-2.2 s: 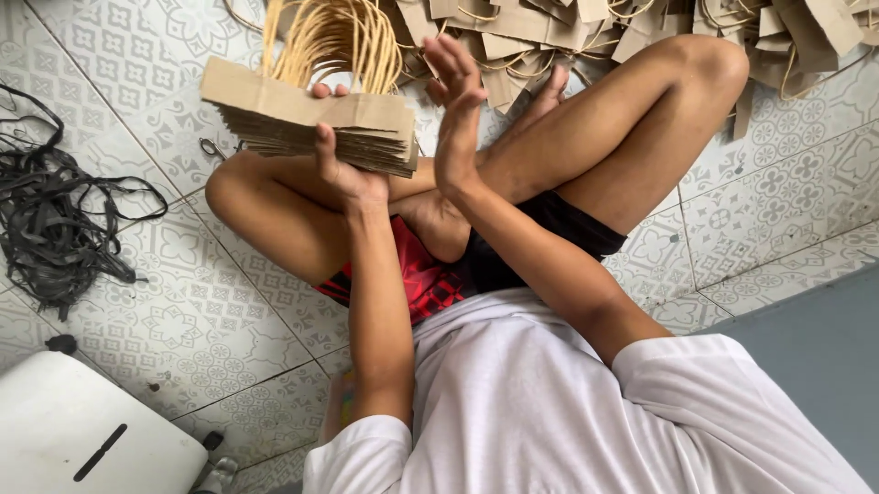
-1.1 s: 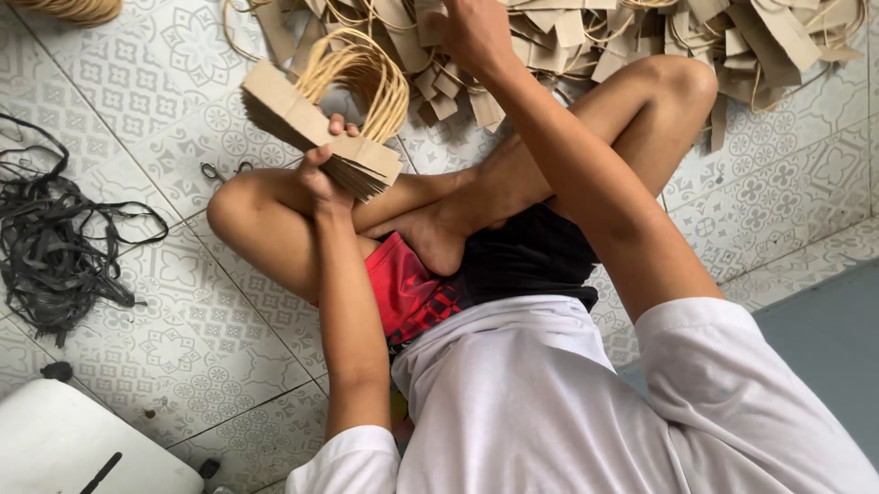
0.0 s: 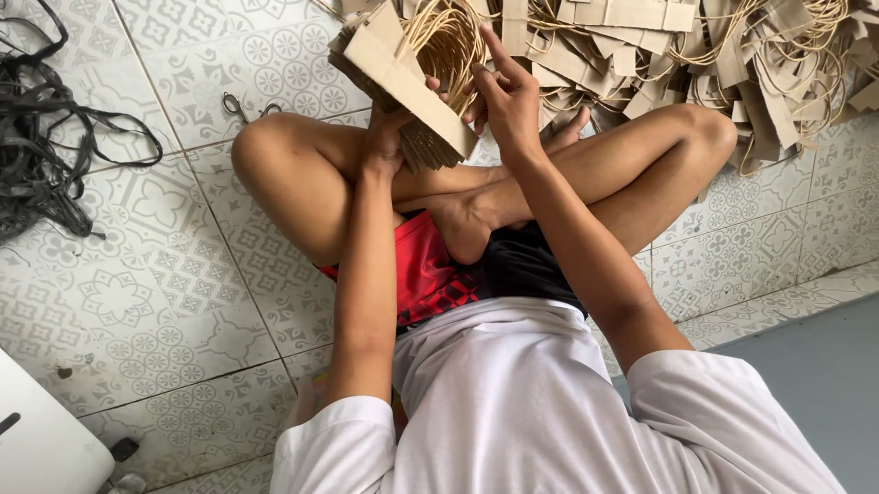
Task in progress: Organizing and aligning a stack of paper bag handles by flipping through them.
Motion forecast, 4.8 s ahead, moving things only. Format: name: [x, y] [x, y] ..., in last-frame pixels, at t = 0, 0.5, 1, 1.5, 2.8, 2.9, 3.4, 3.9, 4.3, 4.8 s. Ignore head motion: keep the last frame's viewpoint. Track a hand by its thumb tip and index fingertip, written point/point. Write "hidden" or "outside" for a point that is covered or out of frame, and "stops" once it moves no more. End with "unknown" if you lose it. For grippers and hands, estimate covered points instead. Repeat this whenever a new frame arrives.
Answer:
stack of paper bag handles: [409, 85] [405, 76] [404, 81] [401, 82] [417, 78] [405, 76] [418, 73] [416, 70] [358, 76] [362, 75]
paper bag handle: [409, 85] [416, 80] [412, 67] [408, 55] hidden hidden hidden hidden hidden hidden
left hand: [418, 107]/[410, 71] [421, 107]/[415, 77] [419, 99]/[417, 89] [424, 100]/[418, 76] [417, 92]/[419, 74] [409, 84]/[412, 66] [428, 81]/[425, 58] [426, 88]/[427, 68] [365, 81]/[361, 70] [368, 94]/[364, 58]
right hand: [477, 73]/[482, 33] [422, 136]/[422, 88] [427, 108]/[423, 78] [419, 95]/[415, 72] [563, 102]/[523, 48] [563, 110]/[537, 45] [533, 156]/[537, 47] [479, 150]/[483, 64] [438, 145]/[435, 104] [469, 32]/[476, 21]

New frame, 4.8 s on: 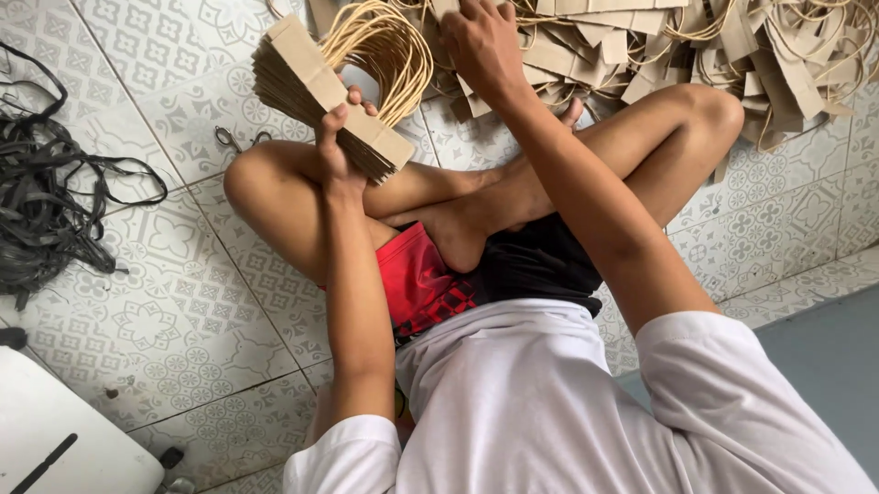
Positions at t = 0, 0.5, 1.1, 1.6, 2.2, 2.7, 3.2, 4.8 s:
stack of paper bag handles: [336, 96] [341, 97] [348, 94] [346, 98] [348, 96] [335, 83] [361, 97] [339, 87]
paper bag handle: hidden [451, 61] [351, 90] [360, 76] [346, 79] hidden hidden hidden
left hand: [344, 114]/[337, 79] [350, 113]/[347, 78] [355, 118]/[359, 95] [363, 115]/[364, 93] [362, 118]/[367, 94] [336, 107]/[356, 89] [367, 107]/[355, 80] [351, 101]/[344, 75]
right hand: [441, 36]/[447, 24] outside [409, 79]/[403, 40] [377, 122]/[369, 69] [377, 140]/[365, 109] [366, 157]/[356, 122] [502, 88]/[451, 27] outside

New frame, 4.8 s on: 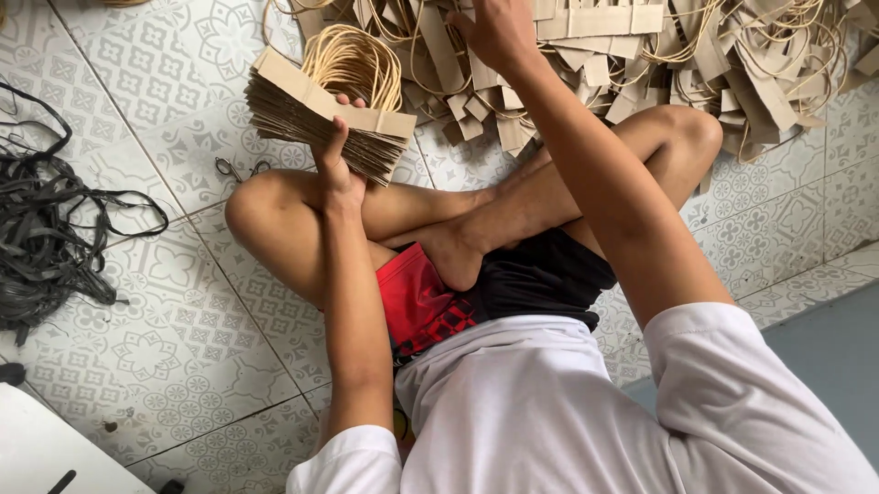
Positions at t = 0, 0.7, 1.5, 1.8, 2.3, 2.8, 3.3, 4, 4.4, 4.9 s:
stack of paper bag handles: [332, 110] [334, 109] [345, 106] [345, 108] [343, 108] [366, 118] [357, 118] [345, 110] [346, 116] [347, 120]
paper bag handle: hidden [440, 13] [441, 67] [458, 78] [462, 83] [371, 115] [367, 107] [360, 115] [363, 118] [359, 122]
left hand: [344, 122]/[337, 98] [341, 115]/[323, 90] [360, 117]/[348, 89] [360, 116]/[349, 89] [357, 122]/[348, 93] [373, 141]/[373, 115] [366, 132]/[365, 112] [351, 118]/[347, 87] [361, 125]/[345, 99] [358, 131]/[335, 98]
right hand: [450, 16]/outside outside outside/[510, 18] [465, 47]/[484, 33] [485, 88]/[479, 80] [396, 59]/[398, 60] [376, 63]/[381, 25] [409, 164]/[405, 153] [423, 152]/[426, 136] [433, 134]/[441, 133]

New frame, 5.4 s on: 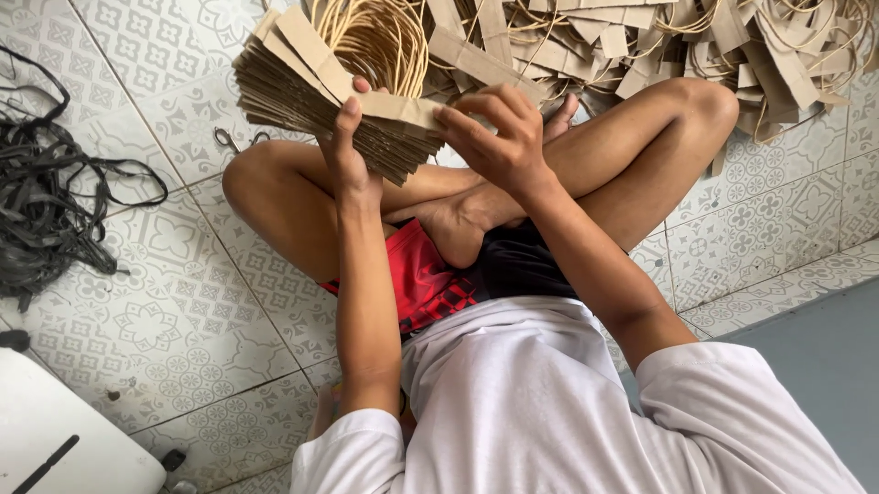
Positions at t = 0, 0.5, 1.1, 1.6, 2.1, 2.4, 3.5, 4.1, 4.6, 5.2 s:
stack of paper bag handles: [343, 93] [339, 94] [395, 131] [369, 118] [350, 107] [352, 100] [363, 93] [350, 100] [378, 111] [388, 121]
paper bag handle: [488, 67] [488, 67] [488, 67] [488, 67] [488, 67] [519, 111] [357, 82] [334, 87] hidden hidden
left hand: [356, 106]/[327, 65] [333, 111]/[331, 80] [390, 167]/[404, 115] [353, 143]/[374, 106] [328, 127]/[347, 92] [338, 123]/[351, 88] [371, 112]/[377, 91] [373, 118]/[374, 94] [393, 125]/[383, 85] [402, 139]/[396, 98]
right hand: [435, 118]/[439, 108] [410, 168]/[413, 140] [455, 88]/[427, 34] [472, 44]/[459, 11] [548, 13]/outside [579, 28]/[573, 17] [386, 135]/[386, 75] [370, 125]/[367, 92] [340, 69]/[344, 10] [336, 80]/[327, 34]

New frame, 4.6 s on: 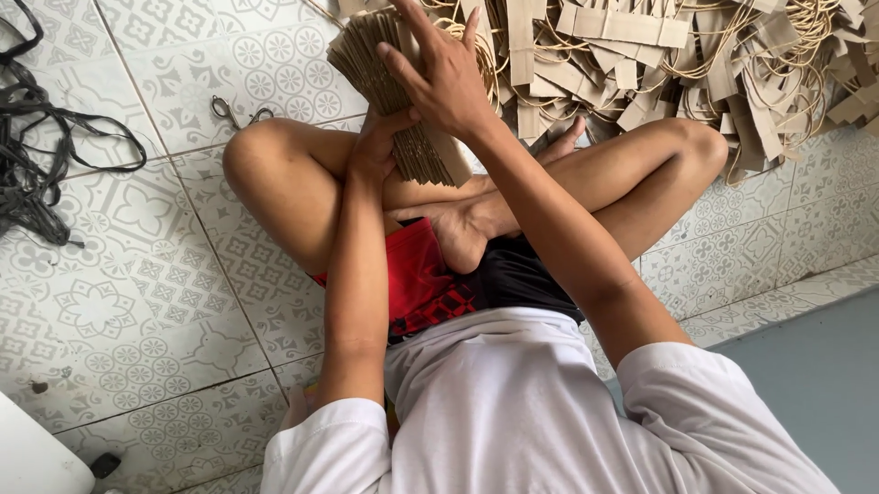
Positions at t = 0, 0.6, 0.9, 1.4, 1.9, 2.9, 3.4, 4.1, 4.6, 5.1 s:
stack of paper bag handles: [405, 99] [415, 109] [418, 108] [418, 107] [411, 101] [394, 90] [385, 90] [387, 90] [389, 91] [405, 102]
paper bag handle: hidden hidden hidden hidden hidden [570, 75] [408, 81] [396, 85] hidden hidden
left hand: [414, 116]/[407, 76] [423, 130]/[419, 91] [427, 132]/[422, 94] [418, 129]/[413, 96] [412, 120]/[417, 87] [385, 105]/[396, 77] [393, 114]/[385, 86] [388, 97]/[412, 77] [401, 103]/[413, 92] [416, 118]/[425, 81]
right hand: [383, 49]/outside [376, 60]/[376, 13] [376, 57]/[372, 14] [371, 51]/[370, 17] [368, 49]/outside [555, 149]/[575, 106] [440, 153]/[440, 117] [428, 162]/[419, 122] [420, 158]/[423, 102] [418, 34]/[429, 5]

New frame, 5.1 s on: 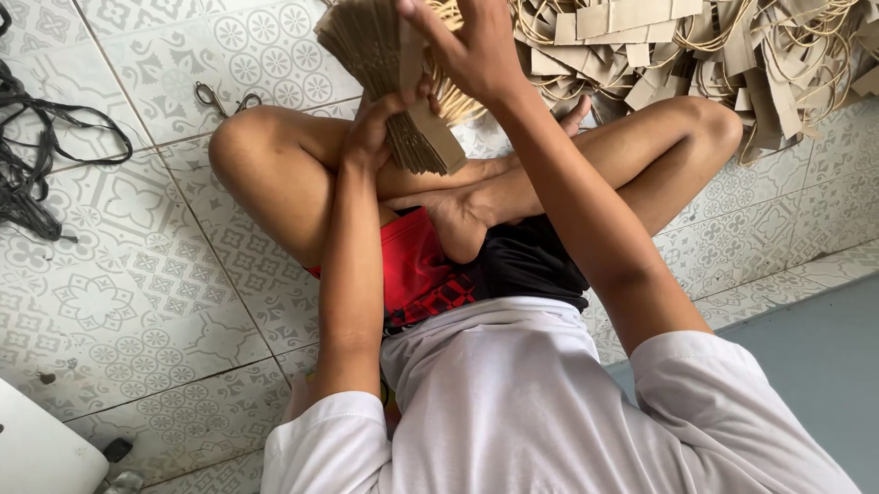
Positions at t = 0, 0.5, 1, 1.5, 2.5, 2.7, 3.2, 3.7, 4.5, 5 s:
stack of paper bag handles: [398, 82] [408, 92] [408, 98] [378, 64] [370, 71] [387, 69] [391, 75] [402, 77] [395, 76] [391, 78]
paper bag handle: hidden hidden hidden hidden hidden hidden hidden [511, 90] [419, 62] [404, 51]
left hand: [411, 100]/[419, 58] [405, 115]/[427, 90] [403, 113]/[426, 85] [388, 80]/[407, 67] [352, 80]/[367, 74] [376, 81]/[376, 43] [378, 94]/[381, 51] [416, 111]/[427, 79] [410, 95]/[411, 81] [409, 101]/[403, 78]
right hand: [408, 8]/outside [335, 59]/[320, 5] [328, 9]/[363, 35] [395, 74]/[400, 14] [511, 87]/[505, 60] outside [596, 17]/outside [500, 34]/[496, 35] [429, 113]/[431, 51] [409, 93]/[416, 45]

